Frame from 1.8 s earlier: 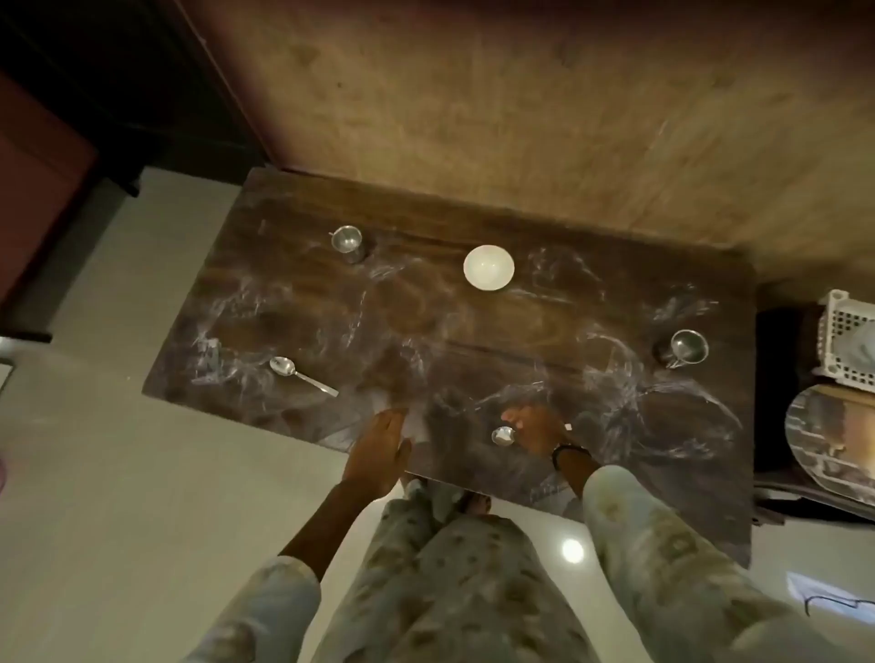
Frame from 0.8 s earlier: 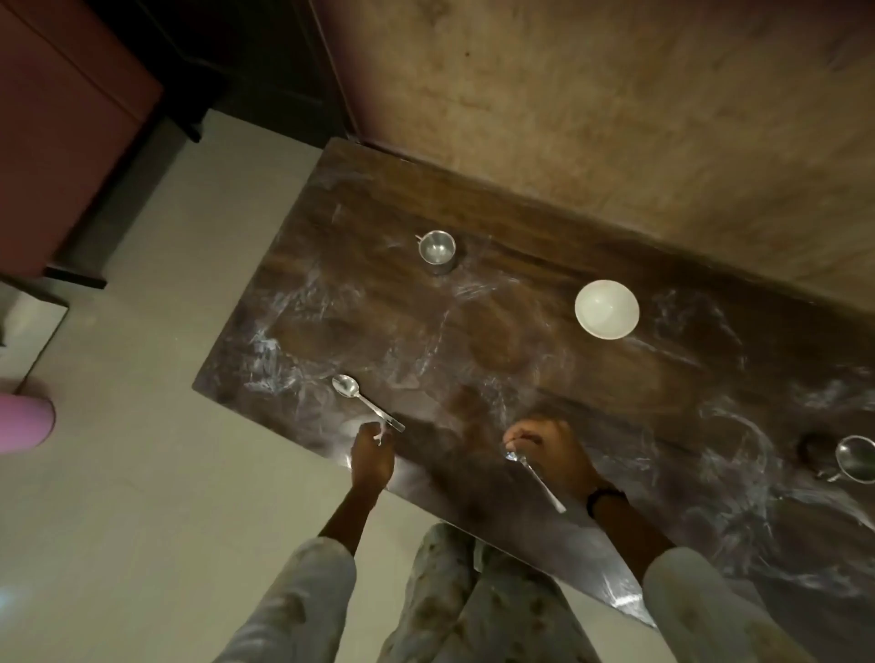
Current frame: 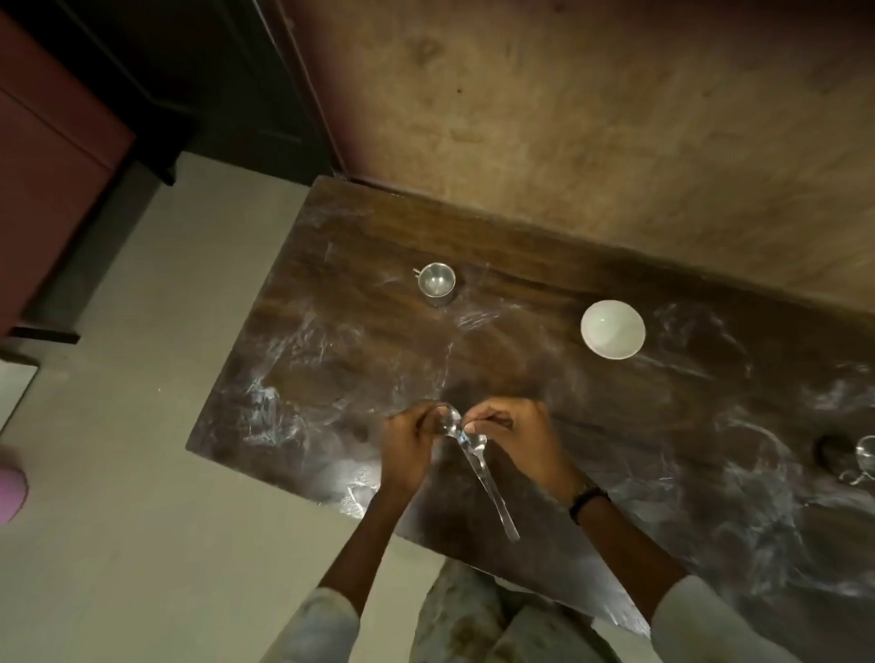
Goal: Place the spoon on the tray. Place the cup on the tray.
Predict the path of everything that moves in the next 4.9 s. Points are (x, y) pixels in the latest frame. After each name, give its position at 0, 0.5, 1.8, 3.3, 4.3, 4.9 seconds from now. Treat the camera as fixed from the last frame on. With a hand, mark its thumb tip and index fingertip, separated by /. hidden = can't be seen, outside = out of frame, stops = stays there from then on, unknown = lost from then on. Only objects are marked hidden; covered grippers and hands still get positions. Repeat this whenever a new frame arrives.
steel spoon: (489, 481) (829, 649) outside outside outside outside
steel spoon: (472, 458) (822, 644) outside outside outside outside
steel cup with handle: (863, 458) (863, 458) (863, 458) (863, 458) (864, 458) (731, 378)
left hand: (440, 409)/(451, 412) (778, 558)/(795, 560) outside outside (801, 507)/(779, 496) (636, 439)/(649, 437)
right hand: (469, 426)/(466, 424) (775, 560)/(768, 534) outside outside outside/(839, 463) (739, 416)/(730, 415)

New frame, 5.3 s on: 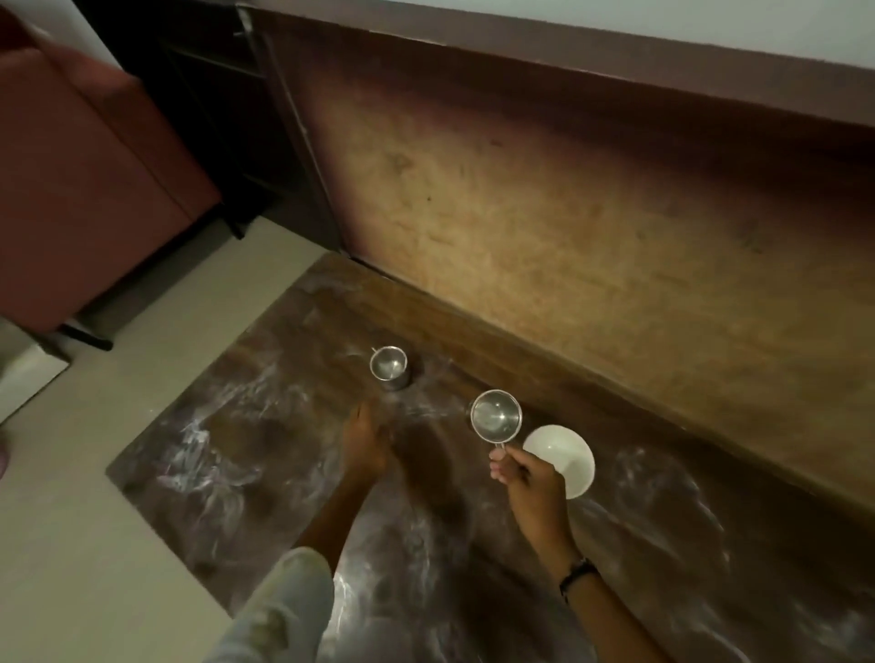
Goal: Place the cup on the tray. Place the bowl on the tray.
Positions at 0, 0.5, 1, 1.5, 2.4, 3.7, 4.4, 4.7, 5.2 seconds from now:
steel cup with handle: (496, 417) (463, 420) (484, 443) (695, 597) outside outside stops
steel cup with handle: (390, 366) (394, 372) (429, 434) (586, 556) outside outside stops
white bowl: (562, 459) (562, 459) (562, 459) (562, 459) (562, 459) (562, 459) (562, 459) (558, 461) (678, 590)
left hand: (387, 427)/(376, 408) (367, 379)/(377, 364) (421, 461)/(419, 457) (596, 621)/(594, 613) outside outside (541, 507)/(521, 482) (542, 479)/(530, 455) (655, 595)/(640, 563)
right hand: (500, 458)/(489, 457) (472, 457)/(463, 452) (492, 487)/(479, 482) (693, 657)/(686, 659) outside outside (588, 494)/(594, 477) (576, 481)/(577, 460) (710, 622)/(705, 582)

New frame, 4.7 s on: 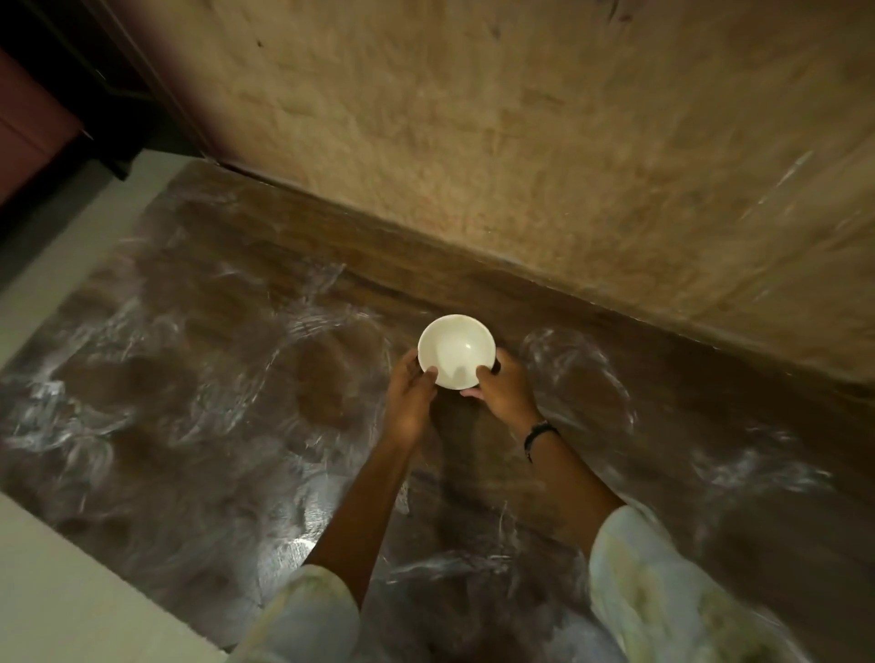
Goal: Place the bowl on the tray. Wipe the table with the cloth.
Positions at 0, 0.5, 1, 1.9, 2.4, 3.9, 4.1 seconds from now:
white bowl: (457, 351) (571, 455) outside outside outside stops
left hand: (434, 370)/(424, 349) (542, 462)/(532, 435) outside outside outside outside outside
right hand: (477, 370)/(481, 350) (602, 480)/(601, 444) outside outside outside outside outside

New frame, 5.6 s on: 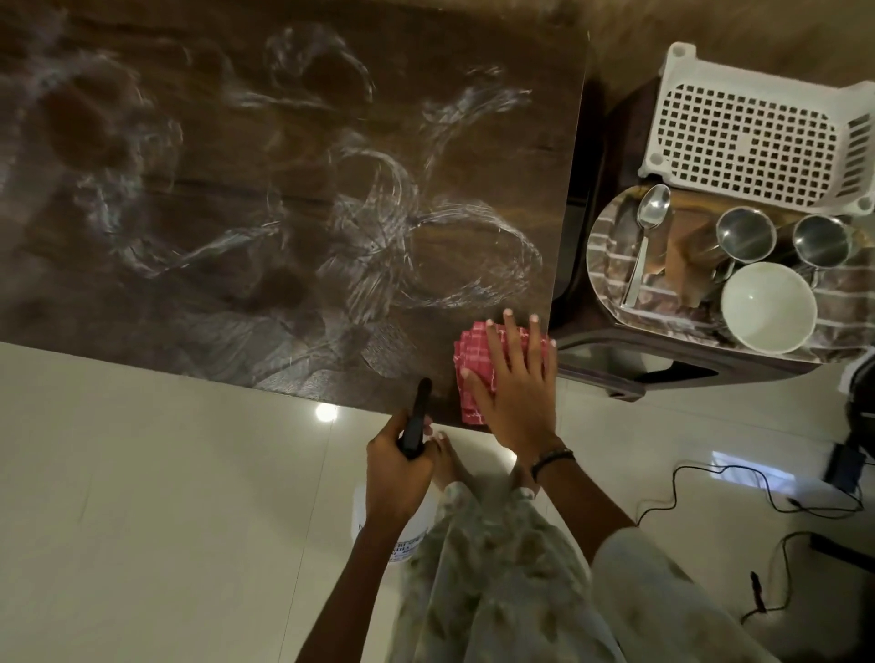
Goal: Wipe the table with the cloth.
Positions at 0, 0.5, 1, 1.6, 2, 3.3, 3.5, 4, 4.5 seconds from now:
white spray bottle with black nozzle: (399, 485) (379, 476) (371, 483) (405, 438) (438, 396) (396, 339) (397, 338) (398, 339) (448, 275)
red checked cloth: (500, 372) (499, 359) (493, 354) (482, 353) (508, 384) (513, 241) (472, 281) (474, 242) (528, 262)
left hand: (429, 445)/(434, 433) (407, 436)/(414, 419) (399, 440)/(407, 421) (447, 388)/(452, 377) (494, 353)/(498, 353) (434, 295)/(442, 285) (441, 293)/(438, 293) (434, 295)/(438, 286) (502, 245)/(499, 248)
right hand: (465, 373)/(491, 328) (470, 352)/(486, 312) (466, 348)/(482, 308) (458, 348)/(465, 308) (468, 419)/(472, 380) (474, 259)/(496, 221) (443, 312)/(447, 267) (439, 267)/(452, 226) (489, 287)/(496, 251)

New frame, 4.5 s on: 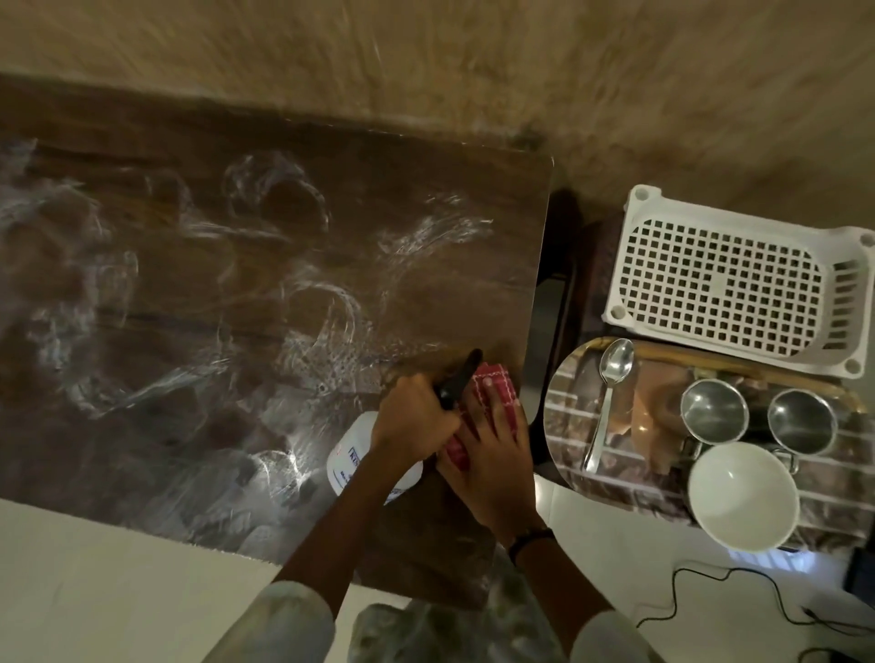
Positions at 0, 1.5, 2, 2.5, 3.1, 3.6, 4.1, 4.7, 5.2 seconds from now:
white spray bottle with black nozzle: (390, 440) (345, 422) (369, 355) (396, 307) (378, 308) (369, 305) (317, 280) (256, 269) (241, 266)
red checked cloth: (484, 410) (439, 312) (493, 290) (497, 292) (486, 177) (493, 169) (462, 245) (441, 177) (416, 197)
left hand: (449, 407)/(445, 409) (385, 364)/(391, 360) (418, 309)/(428, 301) (465, 265)/(465, 264) (422, 263)/(425, 257) (410, 253)/(410, 259) (366, 223)/(366, 224) (309, 218)/(312, 212) (282, 219)/(284, 206)
right hand: (439, 443)/(449, 398) (407, 345)/(420, 299) (452, 312)/(480, 271) (452, 311)/(482, 272) (450, 205)/(469, 164) (456, 195)/(475, 155) (431, 283)/(443, 237) (410, 203)/(426, 164) (394, 235)/(398, 192)

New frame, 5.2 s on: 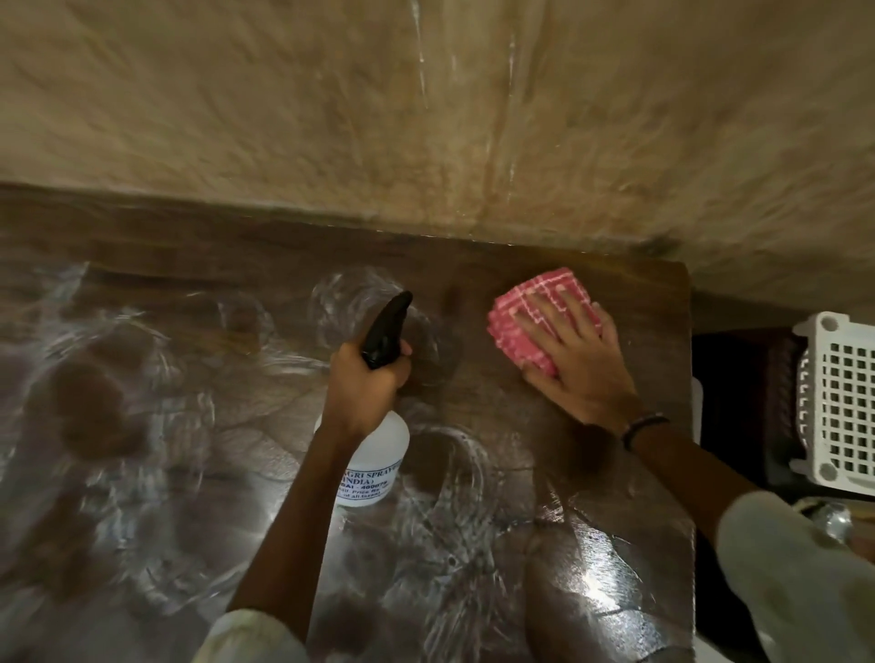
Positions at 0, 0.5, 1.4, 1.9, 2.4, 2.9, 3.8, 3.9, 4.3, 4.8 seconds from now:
white spray bottle with black nozzle: (365, 432) (361, 435) (352, 445) (393, 561) (373, 587) (361, 592) (269, 592) (271, 589) (266, 594) (288, 637)
red checked cloth: (543, 320) (436, 305) (507, 295) (587, 367) (558, 371) (546, 399) (392, 388) (392, 430) (424, 370) (518, 424)
left hand: (404, 364)/(413, 356) (402, 364)/(402, 364) (394, 371)/(400, 364) (458, 490)/(468, 491) (425, 499)/(435, 506) (405, 501)/(409, 503) (328, 517)/(336, 504) (331, 518)/(339, 502) (327, 526)/(338, 513) (357, 571)/(366, 566)
right hand: (520, 365)/(518, 311) (412, 351)/(410, 306) (475, 331)/(486, 278) (548, 401)/(564, 345) (516, 401)/(529, 349) (517, 440)/(520, 382) (365, 436)/(367, 384) (375, 483)/(368, 431) (385, 407)/(404, 351) (480, 463)/(496, 405)

